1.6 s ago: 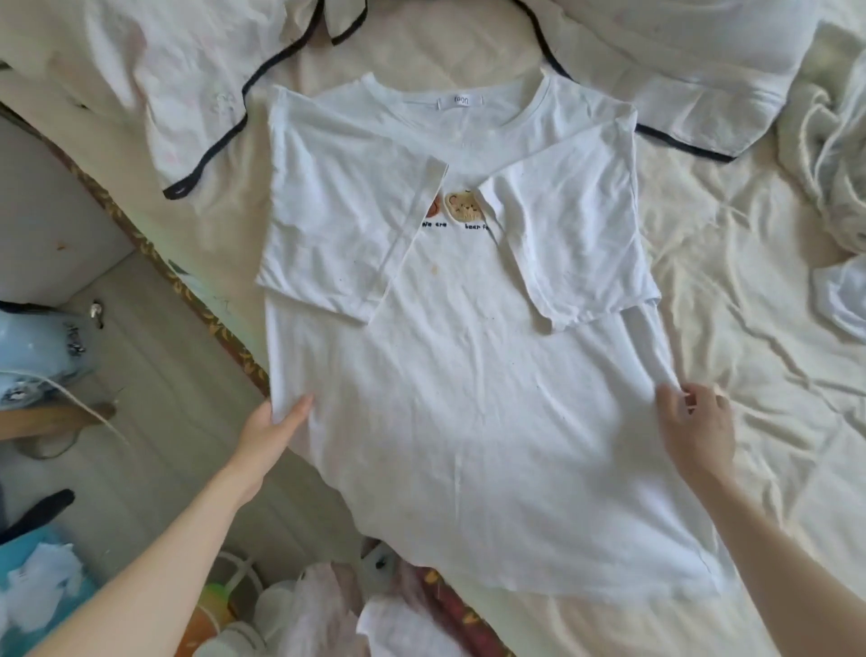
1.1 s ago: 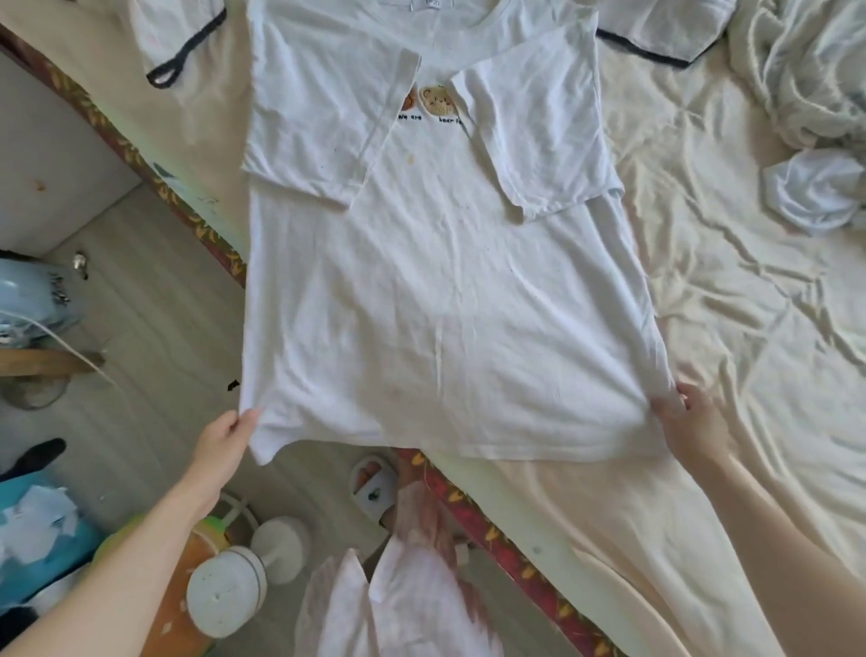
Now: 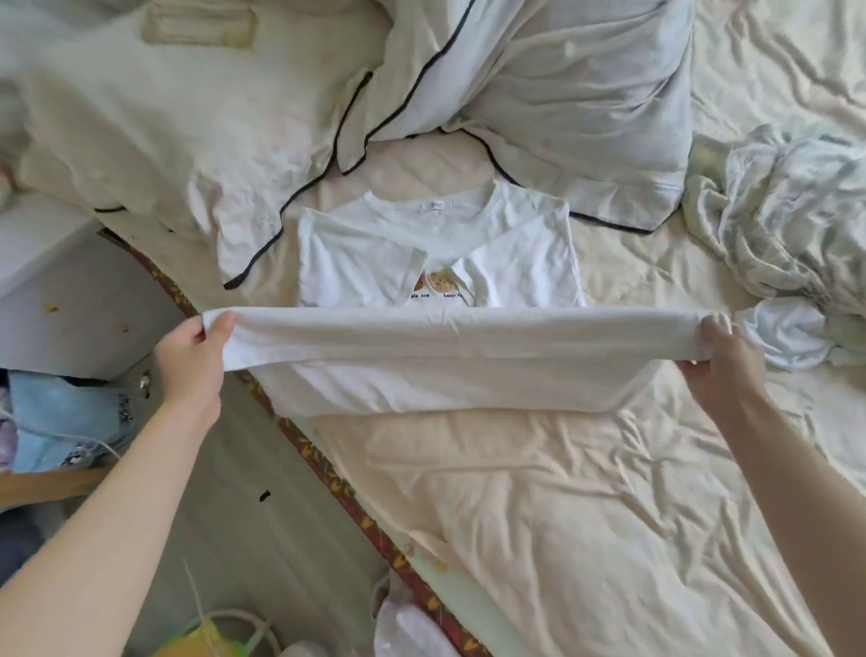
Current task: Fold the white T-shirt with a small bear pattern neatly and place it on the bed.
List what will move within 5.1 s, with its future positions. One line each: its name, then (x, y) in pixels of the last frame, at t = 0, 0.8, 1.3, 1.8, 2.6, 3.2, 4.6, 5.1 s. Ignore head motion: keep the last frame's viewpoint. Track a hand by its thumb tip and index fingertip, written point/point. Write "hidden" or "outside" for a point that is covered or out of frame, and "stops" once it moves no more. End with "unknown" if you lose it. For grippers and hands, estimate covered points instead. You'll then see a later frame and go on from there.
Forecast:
white T-shirt with bear pattern: (447, 325) (442, 295) (446, 300) (451, 299) (455, 277) stops
left hand: (227, 310)/(237, 314) (261, 257)/(256, 259) (326, 255)/(347, 230) (339, 216)/(328, 221) (319, 203)/(317, 188) (334, 334)/(329, 309) (287, 374)/(296, 379) (280, 373)/(283, 370)
right hand: (709, 318)/(715, 317) (623, 248)/(628, 245) (592, 237)/(593, 214) (596, 221)/(598, 224) (606, 166)/(624, 168) (604, 327)/(611, 315) (634, 326)/(631, 338) (576, 319)/(589, 296)

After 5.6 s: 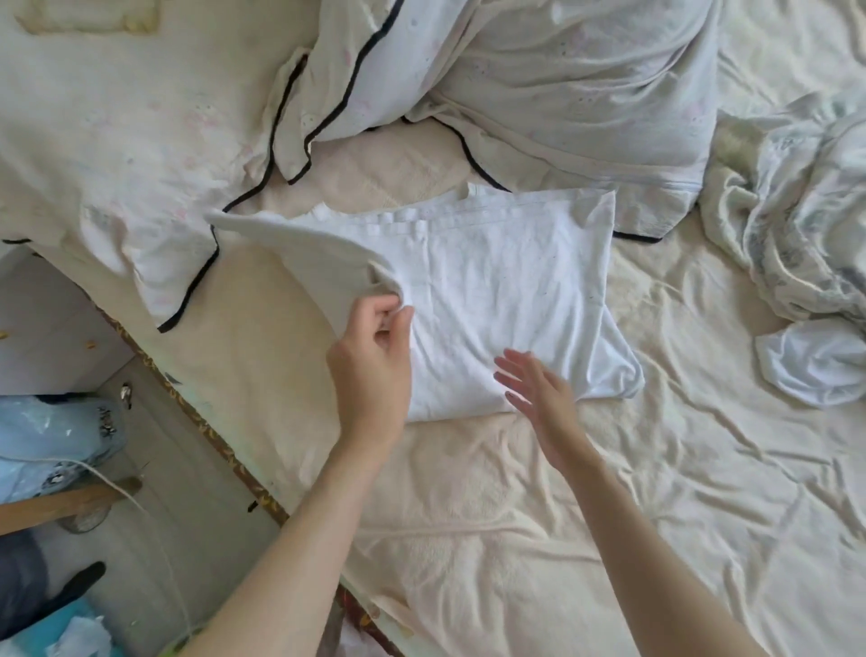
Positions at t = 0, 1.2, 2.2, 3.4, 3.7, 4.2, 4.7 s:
white T-shirt with bear pattern: (474, 305) (526, 298) (454, 482) (474, 420) (471, 424) (480, 629) outside
left hand: (405, 304)/(401, 304) (455, 394)/(452, 392) (347, 468)/(346, 470) (407, 407)/(395, 354) (404, 397)/(381, 344) (411, 533)/(422, 453) outside
right hand: (521, 353)/(500, 353) (612, 394)/(620, 388) (575, 554)/(573, 545) (543, 453)/(557, 428) (531, 454)/(570, 426) outside/(603, 643) outside

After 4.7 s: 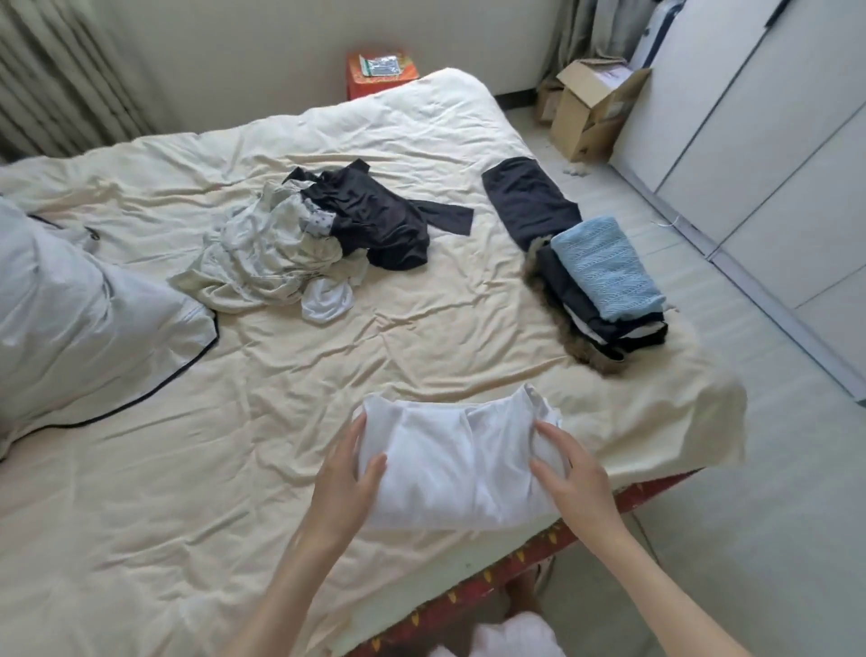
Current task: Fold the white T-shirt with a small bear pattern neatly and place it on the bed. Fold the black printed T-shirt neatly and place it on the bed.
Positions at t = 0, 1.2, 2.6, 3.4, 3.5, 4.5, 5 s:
white T-shirt with bear pattern: (460, 461) (632, 252) hidden (591, 241) (591, 241) hidden hidden
black printed T-shirt with star-patterned trim: (376, 226) (376, 226) (376, 226) (407, 242) (411, 249) (339, 13) (385, 116)
left hand: (383, 452)/(362, 410) (628, 251)/(631, 222) (394, 357)/(364, 322) (379, 338)/(367, 329) (383, 324)/(374, 315) outside outside
right hand: (527, 457)/(530, 420) (658, 283)/(657, 275) (404, 260)/(396, 237) (425, 275)/(430, 276) (416, 255)/(417, 259) outside outside

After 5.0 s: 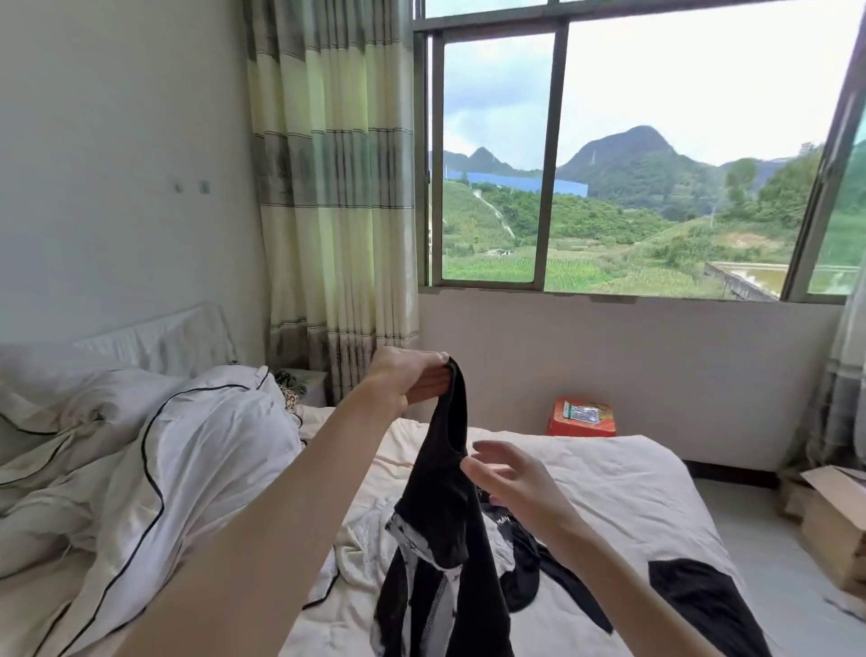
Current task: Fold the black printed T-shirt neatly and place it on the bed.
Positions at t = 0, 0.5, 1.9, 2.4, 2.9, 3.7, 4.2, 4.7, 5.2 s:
black printed T-shirt with star-patterned trim: (444, 542) (442, 502) (445, 561) (424, 566) (371, 610) outside outside outside outside
left hand: (448, 364)/(449, 365) (389, 345)/(391, 349) (440, 448)/(440, 398) (398, 401)/(404, 407) (275, 433)/(277, 445) outside outside outside outside
right hand: (460, 462)/(462, 448) (507, 450)/(511, 456) (438, 406)/(426, 405) (447, 503)/(478, 516) (452, 451)/(471, 474) (278, 568)/(301, 567) outside outside (192, 619)/(197, 617)

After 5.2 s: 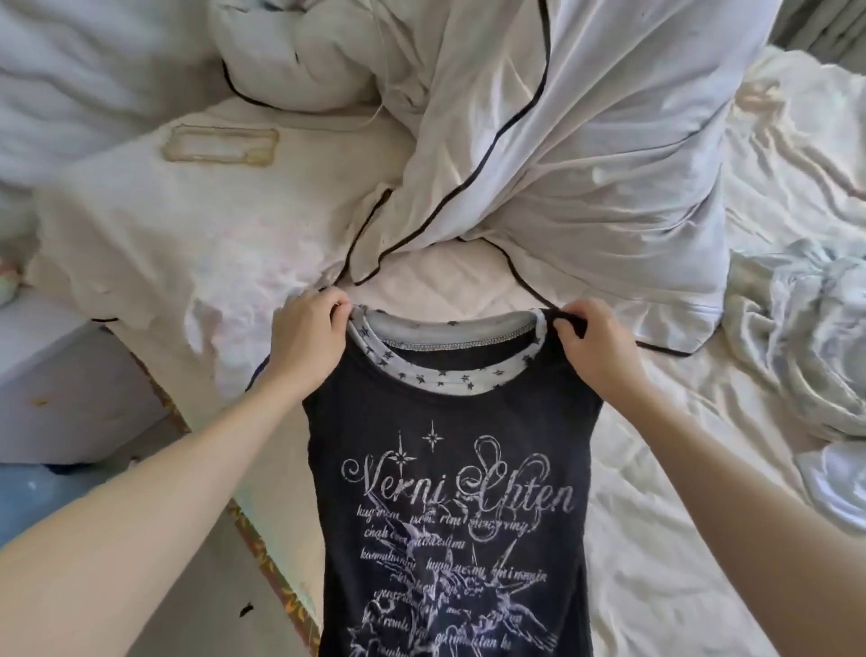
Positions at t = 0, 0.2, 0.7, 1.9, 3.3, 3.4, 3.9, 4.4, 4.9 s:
black printed T-shirt with star-patterned trim: (451, 515) (446, 455) (441, 467) (441, 494) (441, 499) (443, 494) (424, 482) (446, 489) (418, 475)
left hand: (339, 300)/(342, 305) (358, 272)/(360, 275) (351, 358)/(343, 327) (292, 624)/(286, 622) (293, 402)/(289, 382) (304, 381)/(306, 366) (263, 399)/(260, 399) (313, 358)/(315, 346) (302, 335)/(291, 335)
right hand: (562, 317)/(563, 314) (545, 287)/(548, 285) (509, 409)/(514, 391) (631, 650)/outside (395, 479)/(404, 442) (363, 467)/(374, 427) (359, 465)/(371, 419) (319, 444)/(315, 406) (290, 415)/(294, 399)

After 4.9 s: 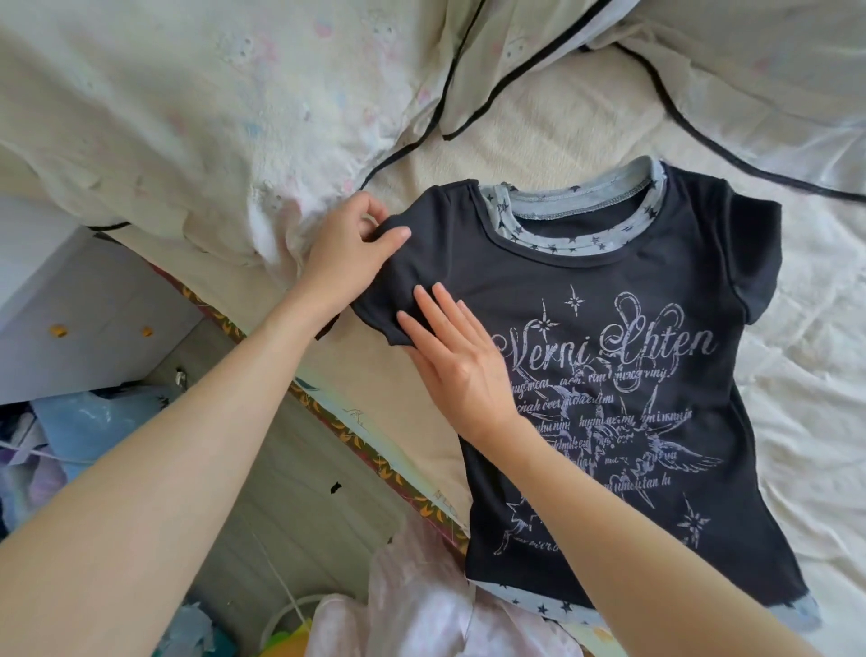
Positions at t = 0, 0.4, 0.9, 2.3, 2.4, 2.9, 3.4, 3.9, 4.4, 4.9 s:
black printed T-shirt with star-patterned trim: (602, 393) (602, 391) (602, 394) (592, 391) (592, 392) (589, 392) (595, 396) (606, 393) (631, 390) (609, 392)
left hand: (407, 224)/(391, 225) (382, 231)/(371, 239) (456, 305)/(443, 301) (482, 334)/(463, 323) (480, 332)/(460, 324) (478, 328)/(458, 340) (472, 326)/(444, 305) (546, 323)/(532, 267) (608, 332)/(598, 278) (598, 255)/(591, 250)
right hand: (413, 334)/(409, 312) (422, 361)/(421, 310) (568, 308)/(557, 312) (461, 212)/(509, 221) (460, 209)/(485, 222) (460, 217)/(481, 239) (544, 260)/(554, 241) (775, 301)/(749, 327) (808, 259)/(806, 260) (717, 348)/(694, 345)

